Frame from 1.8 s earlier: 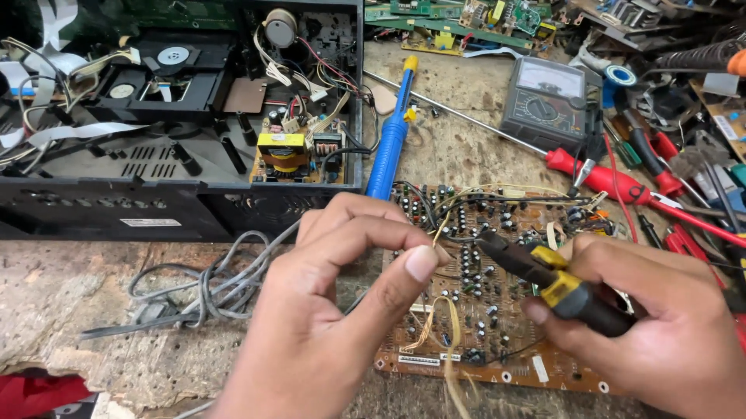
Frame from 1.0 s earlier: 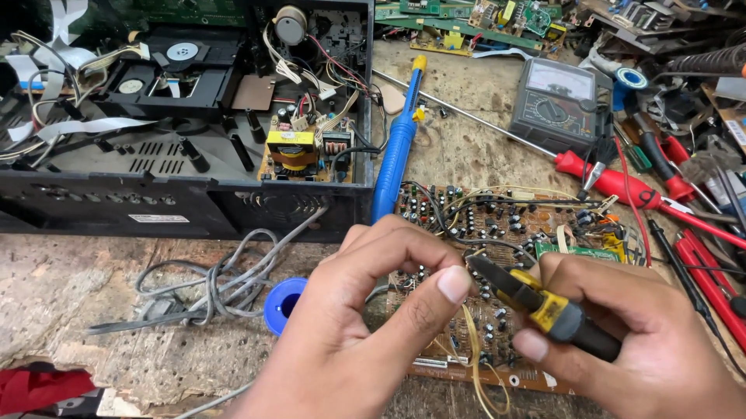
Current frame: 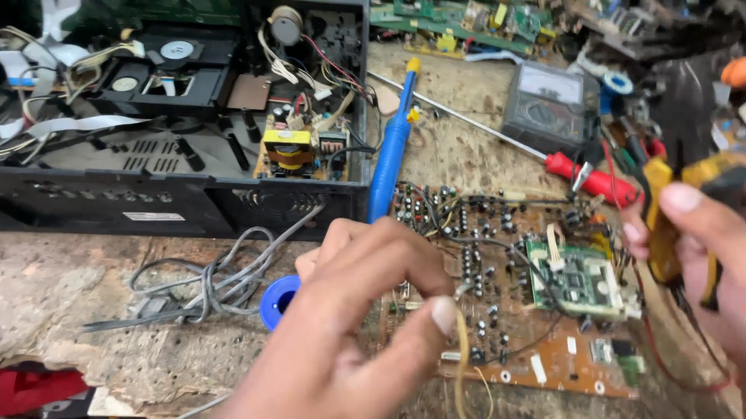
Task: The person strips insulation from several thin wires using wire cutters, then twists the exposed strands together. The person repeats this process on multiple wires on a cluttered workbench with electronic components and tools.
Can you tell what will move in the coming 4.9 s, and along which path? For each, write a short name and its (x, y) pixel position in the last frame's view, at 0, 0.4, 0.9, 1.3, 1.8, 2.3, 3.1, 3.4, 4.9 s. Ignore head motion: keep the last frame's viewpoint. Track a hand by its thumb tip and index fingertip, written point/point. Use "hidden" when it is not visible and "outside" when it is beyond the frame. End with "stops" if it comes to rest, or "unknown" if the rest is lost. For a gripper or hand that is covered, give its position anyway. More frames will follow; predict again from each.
yellow and black wire cutters: (688, 204) (589, 222) (526, 238) (550, 235) stops
bunch of thin yellow wires: (462, 335) (500, 331) (488, 325) (512, 338) (514, 344) (516, 347) (524, 346) stops
left hand: (445, 305)/(442, 320) (493, 292)/(485, 305) (477, 293)/(475, 299) (512, 326)/(502, 329) (512, 326)/(507, 328) (518, 327)/(513, 329) (506, 317)/(505, 325) (506, 314)/(499, 323) (512, 327)/(511, 321)
right hand: (678, 194)/(650, 214) (565, 247)/(619, 272) (516, 266)/(545, 255) (540, 314)/(494, 279) (535, 320)/(521, 313) (531, 310)/(524, 313) (522, 316)/(523, 334) (526, 316)/(524, 335) (534, 317)/(519, 317)

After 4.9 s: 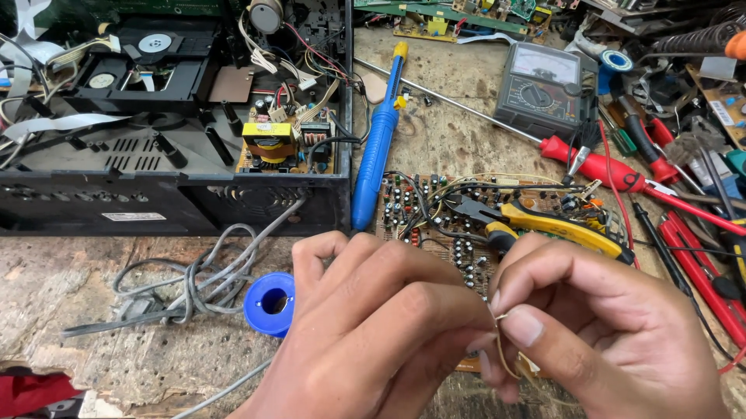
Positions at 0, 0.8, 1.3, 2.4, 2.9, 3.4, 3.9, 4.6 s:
bunch of thin yellow wires: (501, 347) (502, 337) (494, 330) (490, 329) (486, 331) (492, 324) (499, 328) (489, 325)
left hand: (480, 330)/(484, 322) (477, 316)/(483, 331) (470, 313)/(488, 325) (480, 313)/(463, 305) (475, 316)/(458, 301) (478, 314)/(460, 273) (492, 322)/(481, 308) (468, 293)/(454, 294)
right hand: (512, 315)/(498, 315) (513, 306)/(509, 294) (494, 318)/(485, 297) (497, 301)/(492, 310) (495, 309)/(467, 298) (507, 288)/(499, 304) (504, 293)/(498, 298) (518, 275)/(538, 240)

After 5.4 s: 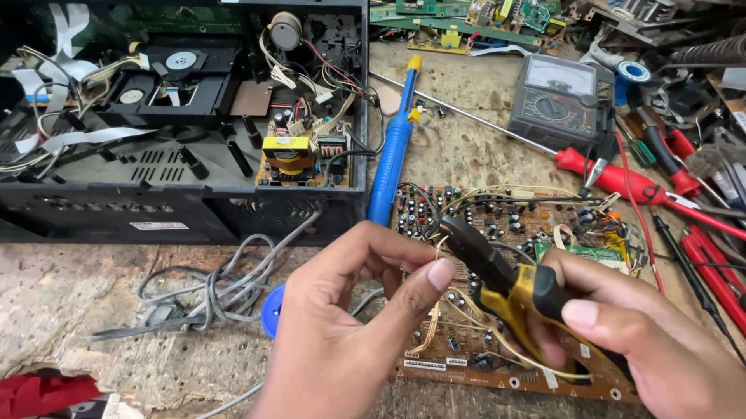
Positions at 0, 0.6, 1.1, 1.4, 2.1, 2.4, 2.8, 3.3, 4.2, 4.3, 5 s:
yellow and black wire cutters: (527, 293) (517, 301) (519, 305) (518, 305) (511, 309) (529, 293) (573, 219) (538, 197) (550, 206) stops
bunch of thin yellow wires: (466, 305) (453, 311) (458, 308) (459, 309) (462, 313) (471, 321) (478, 326) (494, 337) (493, 347) (489, 342) (493, 354)
left hand: (446, 268)/(437, 271) (437, 264)/(430, 271) (439, 267)/(432, 272) (437, 268)/(430, 273) (439, 267)/(425, 278) (448, 284)/(433, 291) (456, 285)/(450, 291) (479, 311)/(474, 309) (484, 329)/(482, 326) (468, 326)/(472, 325) (483, 336)/(481, 331)
right hand: (563, 296)/(550, 338) (564, 317)/(544, 344) (564, 324)/(556, 347) (566, 321)/(554, 345) (513, 344)/(486, 290) (510, 323)/(536, 304) (565, 251)/(592, 232) (522, 221)/(548, 191) (511, 319)/(502, 322) (518, 312)/(513, 330) (508, 322)/(503, 309)

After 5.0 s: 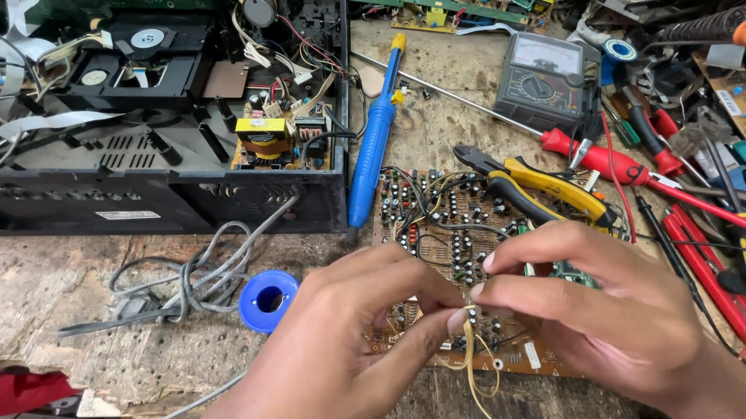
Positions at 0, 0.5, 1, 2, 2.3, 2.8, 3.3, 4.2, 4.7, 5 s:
bunch of thin yellow wires: (469, 335) (470, 342) (491, 323) (477, 316) (481, 320) (484, 321) (473, 312) (473, 326) stops
left hand: (459, 316)/(457, 312) (470, 309)/(433, 314) (489, 312)/(472, 277) (471, 306)/(462, 297) (462, 302)/(454, 303) (404, 267)/(398, 260) (465, 312)/(457, 304) (458, 328)/(450, 325) (452, 327)/(445, 324) (448, 331)/(444, 321)
right hand: (486, 302)/(480, 289) (475, 293)/(481, 294) (488, 275)/(487, 261) (486, 288)/(488, 291) (486, 288)/(486, 291) (508, 281)/(504, 286) (488, 284)/(494, 290) (499, 298)/(503, 326) (489, 308)/(482, 291) (513, 285)/(503, 303)

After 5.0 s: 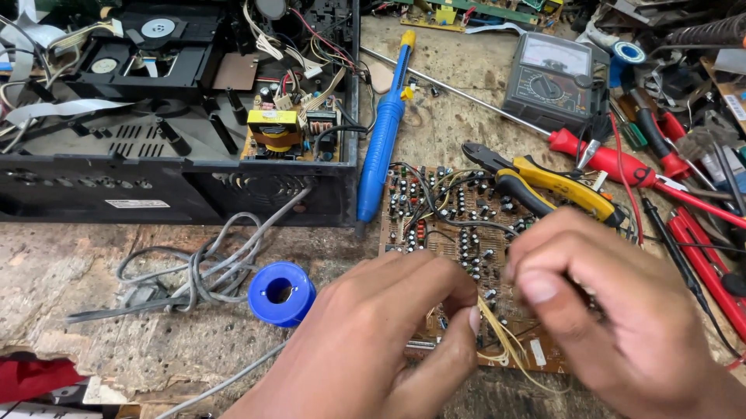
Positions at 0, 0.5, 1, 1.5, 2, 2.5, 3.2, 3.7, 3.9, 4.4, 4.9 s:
bunch of thin yellow wires: (492, 321) (466, 300) (487, 293) (502, 303) (506, 308) (489, 309) (489, 303) (471, 296) (463, 285) (472, 268) (467, 222)
left hand: (466, 323)/(462, 313) (451, 280)/(454, 280) (441, 263)/(436, 260) (471, 331)/(469, 316) (501, 306)/(455, 260) (477, 298)/(475, 282) (466, 300)/(473, 251) (466, 282)/(457, 277) (435, 258)/(423, 265) (409, 228)/(402, 237) (455, 156)/(408, 81)
right hand: (533, 278)/(519, 297) (462, 317)/(469, 326) (503, 293)/(516, 300) (538, 274)/(538, 286) (516, 316)/(510, 318) (499, 328)/(498, 324) (505, 307)/(506, 308) (476, 305)/(468, 305) (505, 300)/(482, 246) (529, 292)/(518, 278) (501, 176)/(492, 181)

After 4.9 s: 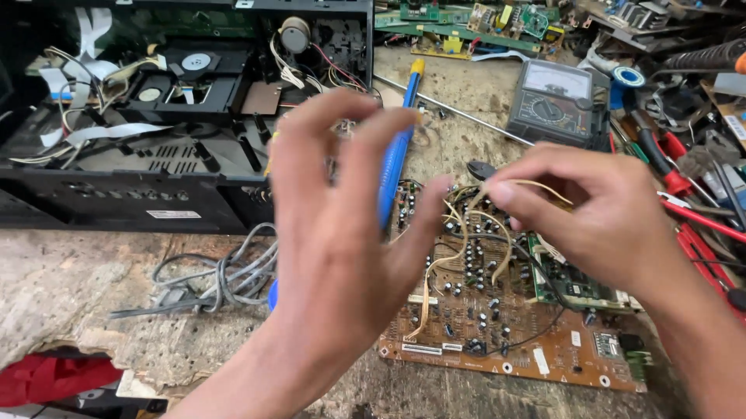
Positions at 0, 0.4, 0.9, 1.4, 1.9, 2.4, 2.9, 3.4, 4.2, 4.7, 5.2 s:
yellow and black wire cutters: (483, 171) (483, 171) (483, 171) (483, 171) (483, 171) (526, 194) (553, 154) (516, 212) (517, 218) stops
bunch of thin yellow wires: (464, 233) (446, 230) (455, 221) (465, 242) (460, 237) (466, 244) (458, 235) (449, 227) stops
left hand: (446, 174)/(406, 115) (455, 198)/(437, 193) (440, 221)/(434, 222) (462, 195)/(461, 187) (448, 210)/(445, 200) (448, 221)/(449, 210) (441, 207)/(443, 207) (433, 197)/(431, 198) (427, 192)/(426, 196) (429, 194)/(428, 196) (431, 197)/(427, 197)
right hand: (493, 192)/(487, 196) (456, 190)/(446, 188) (474, 185)/(471, 182) (459, 201)/(461, 208) (460, 215)/(448, 193) (513, 186)/(516, 171) (544, 165)/(557, 153) (533, 232)/(562, 255) (524, 235)/(550, 251) stops

